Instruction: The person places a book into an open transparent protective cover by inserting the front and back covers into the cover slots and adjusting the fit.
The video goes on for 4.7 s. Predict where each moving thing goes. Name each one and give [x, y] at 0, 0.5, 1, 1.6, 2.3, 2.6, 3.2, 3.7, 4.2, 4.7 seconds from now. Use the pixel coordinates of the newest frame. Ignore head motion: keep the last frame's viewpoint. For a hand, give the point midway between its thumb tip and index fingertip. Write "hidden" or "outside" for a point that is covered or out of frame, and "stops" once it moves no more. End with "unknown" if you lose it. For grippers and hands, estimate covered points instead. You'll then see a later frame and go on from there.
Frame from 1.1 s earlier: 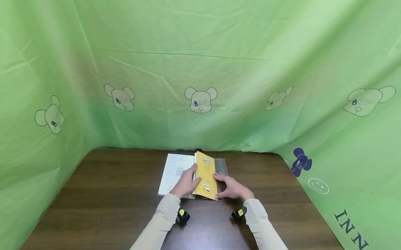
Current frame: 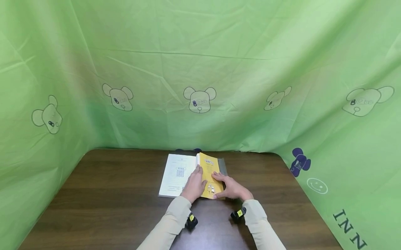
left hand: [207, 174] [206, 178] [208, 179] [208, 182] [209, 176] [208, 175] [206, 175] [205, 174] [204, 174] [198, 168]
right hand: [217, 187] [217, 188] [217, 188] [219, 186] [234, 177] [230, 179] [230, 171] [227, 167] [226, 165] [215, 161]

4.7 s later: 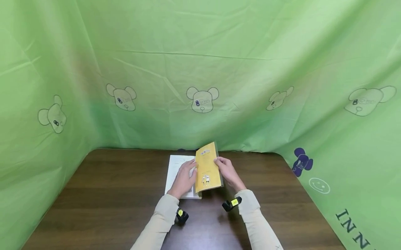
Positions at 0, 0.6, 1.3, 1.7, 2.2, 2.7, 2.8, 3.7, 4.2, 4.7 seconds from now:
yellow paperback book: [195, 174] [188, 175] [184, 176] [186, 177] [195, 178] [199, 178] [200, 179] [200, 178] [199, 177] [198, 171]
transparent book cover: [196, 174] [189, 175] [184, 176] [186, 177] [195, 178] [199, 178] [200, 179] [200, 178] [199, 177] [198, 171]
left hand: [201, 167] [202, 160] [174, 171] [177, 179] [187, 179] [192, 181] [192, 181] [192, 179] [191, 179] [198, 172]
right hand: [217, 160] [202, 156] [190, 174] [191, 178] [201, 178] [209, 174] [213, 170] [217, 169] [216, 165] [214, 158]

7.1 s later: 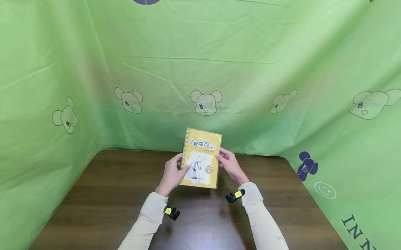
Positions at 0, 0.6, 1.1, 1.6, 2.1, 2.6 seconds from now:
yellow paperback book: [201, 158] [201, 169] [201, 175] stops
transparent book cover: [201, 158] [201, 169] [201, 175] stops
left hand: [192, 161] [194, 174] [191, 176] stops
right hand: [218, 151] [217, 161] [214, 172] stops

